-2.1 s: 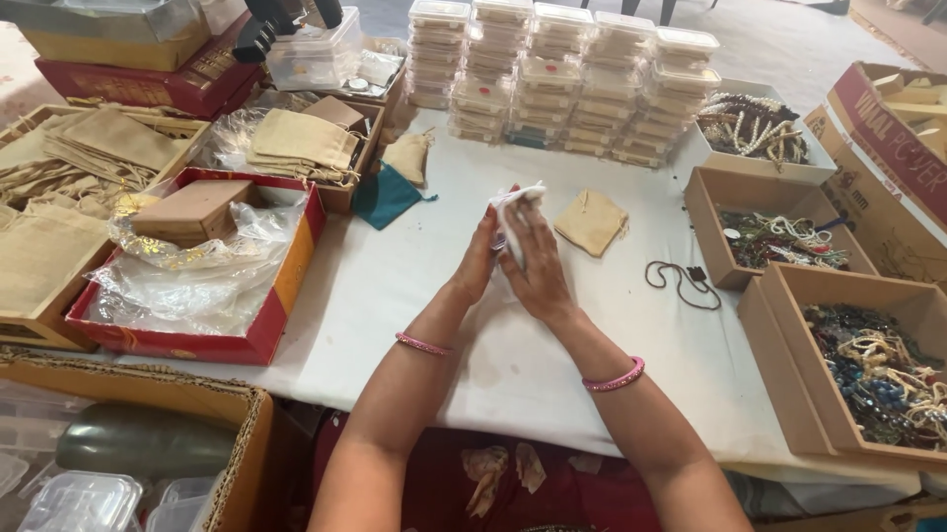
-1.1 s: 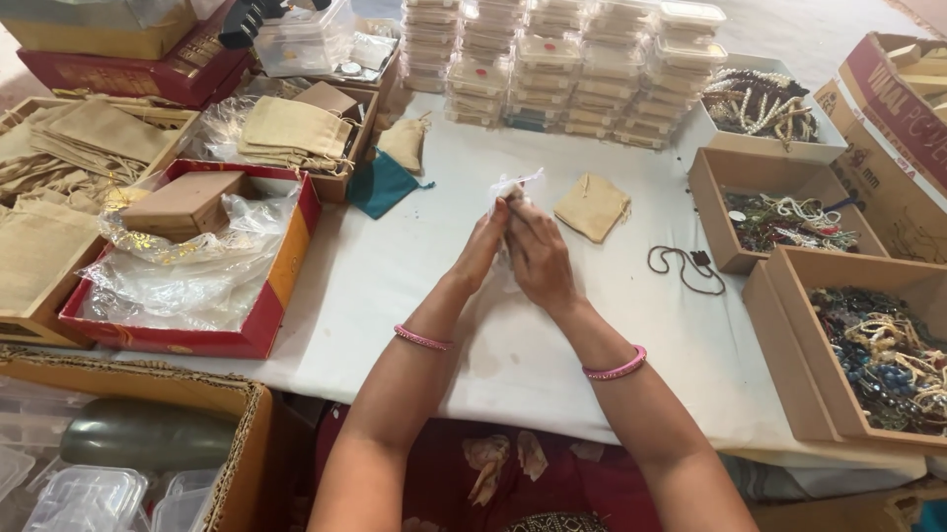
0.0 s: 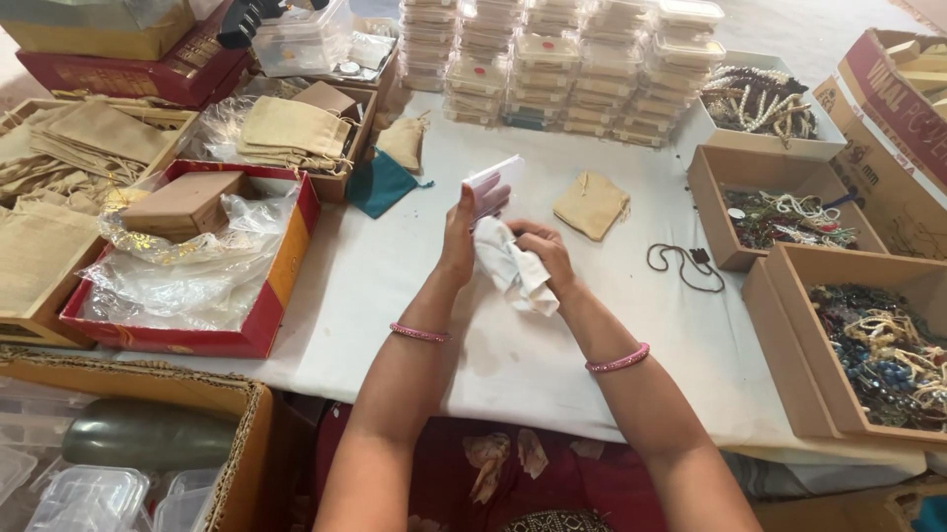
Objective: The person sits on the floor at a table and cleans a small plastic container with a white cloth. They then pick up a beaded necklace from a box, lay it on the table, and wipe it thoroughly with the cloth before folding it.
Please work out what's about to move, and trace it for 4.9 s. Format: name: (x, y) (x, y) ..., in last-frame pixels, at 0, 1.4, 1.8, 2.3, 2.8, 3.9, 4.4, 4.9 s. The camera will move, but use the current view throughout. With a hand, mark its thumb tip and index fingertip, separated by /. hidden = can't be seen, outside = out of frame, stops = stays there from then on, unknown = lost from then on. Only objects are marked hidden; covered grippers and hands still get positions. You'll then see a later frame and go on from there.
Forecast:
small clear plastic container: (491, 195) (499, 192) (491, 190) (511, 202) (487, 212) (516, 262) stops
white cloth: (513, 267) (523, 210) (506, 261) (581, 184) (670, 236) stops
tan drawstring pouch: (590, 205) (590, 205) (590, 205) (590, 205) (582, 202) (552, 224) (521, 240) (517, 236)
left hand: (461, 185)/(495, 177) (496, 195)/(526, 192) (484, 191)/(511, 182) (505, 211)/(501, 180) (474, 207)/(460, 185) (493, 245)/(492, 198) (503, 201)/(510, 191) (499, 196)/(494, 206)
right hand: (517, 241)/(501, 229) (518, 228)/(532, 193) (506, 241)/(506, 213) (576, 197)/(586, 182) (591, 225)/(582, 220) (592, 206)/(607, 195) (534, 229)/(532, 217) (572, 204)/(562, 199)

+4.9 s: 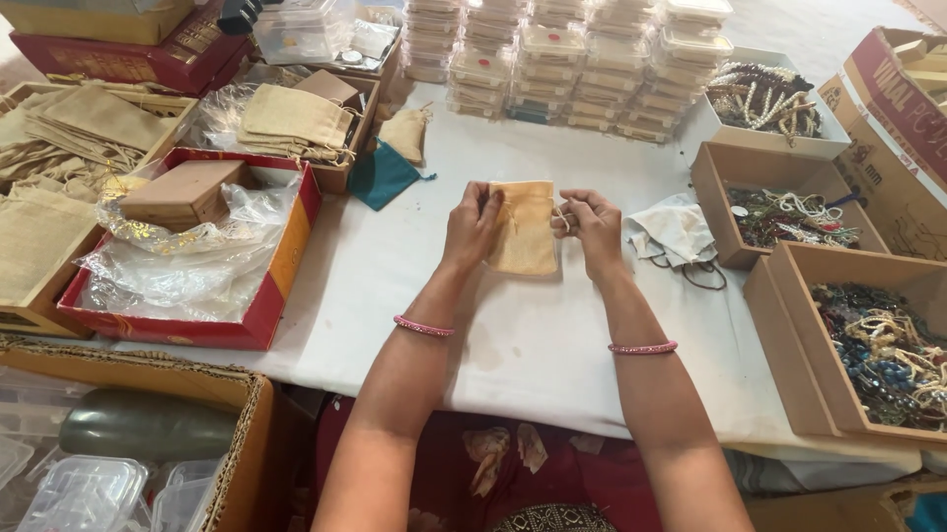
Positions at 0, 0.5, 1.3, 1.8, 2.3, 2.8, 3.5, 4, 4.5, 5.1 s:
tan drawstring pouch: (522, 228) (521, 230) (531, 240) (541, 232) (535, 233) (533, 241) (533, 236) (534, 233) stops
left hand: (501, 189)/(496, 200) (492, 197)/(496, 196) (519, 207)/(506, 203) (522, 213)/(519, 208) (515, 220)/(499, 211) (513, 231)/(502, 220) (517, 232)/(512, 223) (511, 231)/(510, 213) (510, 234)/(514, 223) (524, 227)/(511, 221)
right hand: (574, 198)/(564, 193) (552, 210)/(551, 203) (541, 221)/(547, 197) (552, 205)/(563, 207) (540, 223)/(546, 211) (546, 271)/(542, 233) (535, 245)/(540, 234) (536, 244)/(542, 232) (536, 246)/(542, 231) (540, 228)/(544, 222)

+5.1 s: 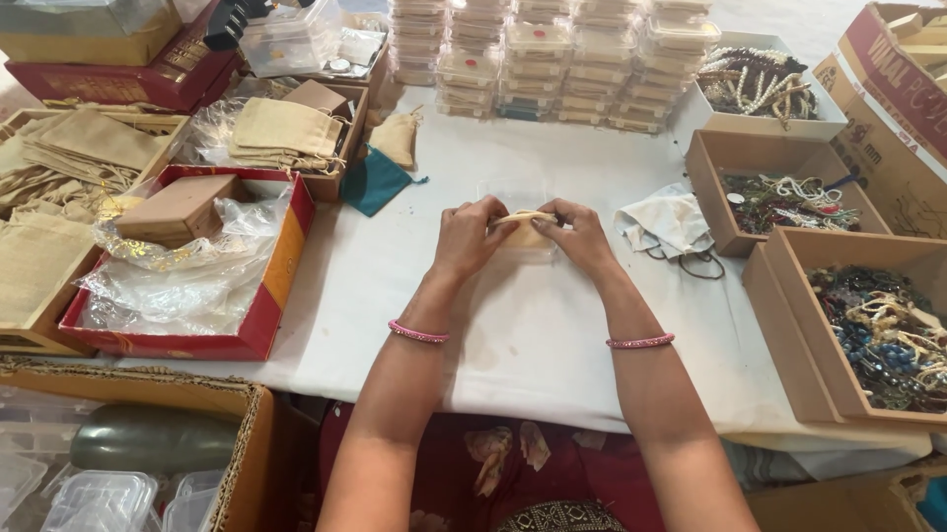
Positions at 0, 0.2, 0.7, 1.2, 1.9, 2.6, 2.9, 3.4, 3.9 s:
small clear plastic container: (521, 236) (521, 236) (515, 229) (515, 232) (511, 255) (504, 231) (505, 222) (503, 224) (511, 220)
tan drawstring pouch: (524, 229) (522, 245) (515, 250) (514, 253) (512, 256) (505, 232) (506, 223) (504, 225) (512, 221)
left hand: (517, 225)/(503, 219) (509, 222)/(500, 220) (497, 233)/(486, 210) (505, 236)/(486, 175) (498, 287)/(517, 231) (503, 257)/(494, 207) (502, 246)/(502, 209) (508, 243)/(500, 210) (501, 247)/(489, 197)
right hand: (533, 224)/(536, 218) (535, 225)/(536, 219) (525, 238)/(541, 217) (522, 233)/(541, 179) (512, 281)/(529, 249) (513, 244)/(511, 221) (520, 240)/(512, 218) (520, 240)/(512, 219) (520, 247)/(527, 190)

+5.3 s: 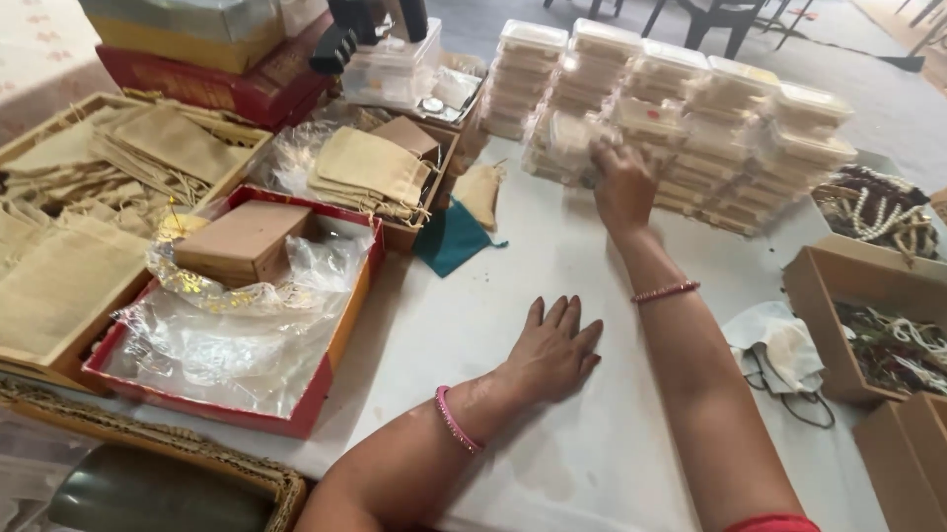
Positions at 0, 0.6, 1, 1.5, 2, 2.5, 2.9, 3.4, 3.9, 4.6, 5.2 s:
small clear plastic container: (577, 140) (592, 121) (577, 120) stops
white cloth: (775, 347) (775, 347) (775, 347) (775, 347) (775, 347) (761, 366) (713, 360) (713, 360) (713, 360) (713, 360) (667, 324)
dark beaded necklace: hidden hidden hidden hidden hidden hidden hidden hidden hidden (776, 332) (625, 409)
left hand: (595, 357)/(596, 320) (593, 359)/(597, 323) (596, 358)/(600, 320) (614, 382)/(614, 342) (600, 377)/(601, 336) (604, 389)/(605, 347) (608, 390)/(607, 347) (607, 389)/(606, 348) (603, 388)/(604, 346) (606, 370)/(584, 322) (592, 351)/(581, 340)
right hand: (596, 157)/(591, 147) (590, 124)/(581, 116) (598, 123)/(610, 103) (938, 276)/outside outside (744, 344)/(724, 324) (878, 283)/(881, 252) outside/(939, 311) (896, 315)/(900, 314) (838, 292)/(829, 269) (665, 337)/(705, 292)

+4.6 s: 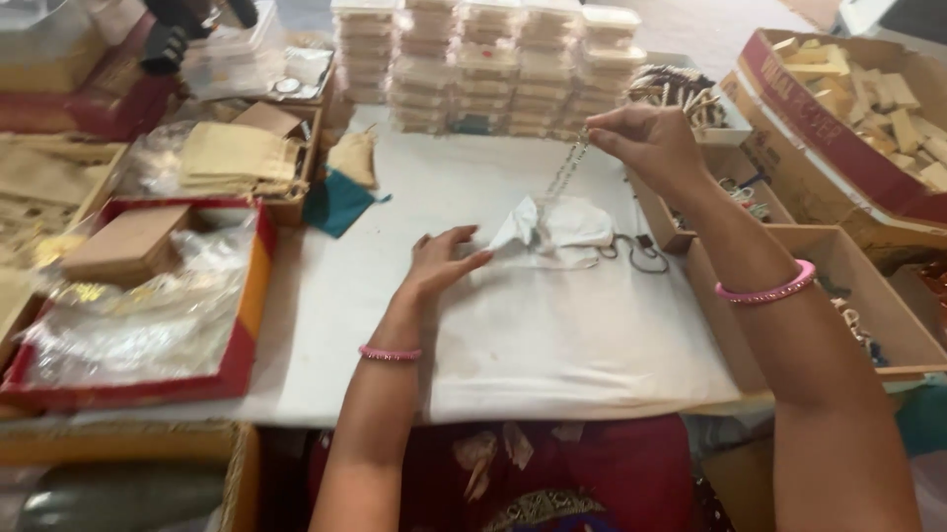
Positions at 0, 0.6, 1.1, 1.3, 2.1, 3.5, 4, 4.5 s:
white cloth: (550, 232) (534, 217) (551, 217) (550, 223) (572, 209) (548, 212) (475, 207) (497, 182)
dark beaded necklace: (564, 174) (507, 284) (506, 280) (501, 278) (491, 246) (480, 228) (460, 223) (468, 222)
left hand: (486, 256)/(467, 227) (472, 244)/(465, 239) (470, 290)/(469, 280) (474, 279)/(473, 269) (441, 236)/(432, 238) (419, 220)/(413, 219) stops
right hand: (594, 137)/(590, 123) (532, 225)/(556, 184) (529, 227)/(523, 212) (494, 249)/(486, 235) (545, 220)/(570, 195) (550, 228)/(532, 222) (476, 244)/(465, 223) (512, 216)/(494, 195)

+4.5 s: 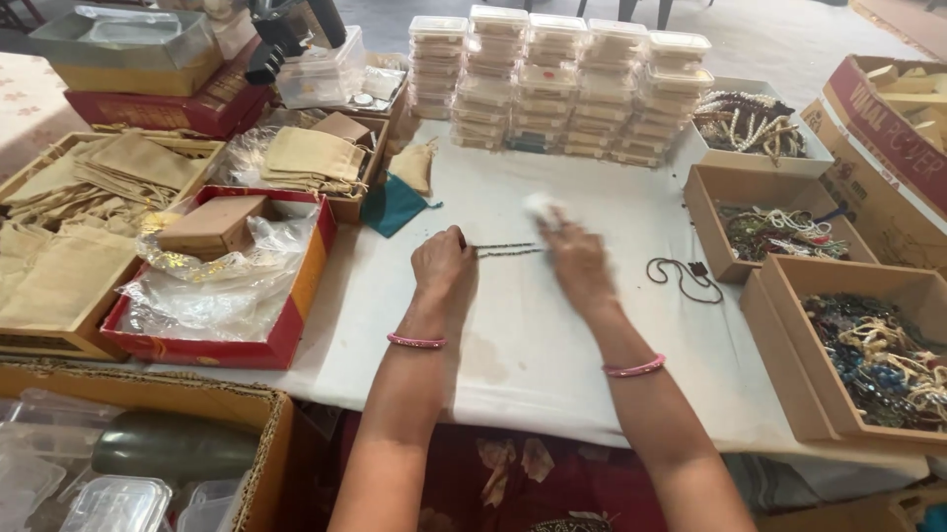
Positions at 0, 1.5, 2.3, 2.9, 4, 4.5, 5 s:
white cloth: (543, 210) (663, 221) (658, 234) stops
dark beaded necklace: (512, 248) (533, 247) (536, 245) (538, 250) (527, 256) (533, 255) (534, 269)
dark necklace with square pendant: (684, 279) (684, 279) (684, 279) (552, 233) (528, 246) (532, 245) (535, 252)
left hand: (469, 245)/(461, 244) (484, 248)/(471, 246) (491, 246)/(481, 238) (516, 239)/(524, 245) (493, 255)/(487, 249) (491, 246)/(485, 241) (477, 248)/(481, 240)
right hand: (557, 244)/(539, 222) (689, 237)/(700, 226) (691, 239)/(712, 216) (588, 221)/(595, 197) (568, 253)/(567, 243) (573, 244)/(571, 237) (577, 249)/(569, 237)

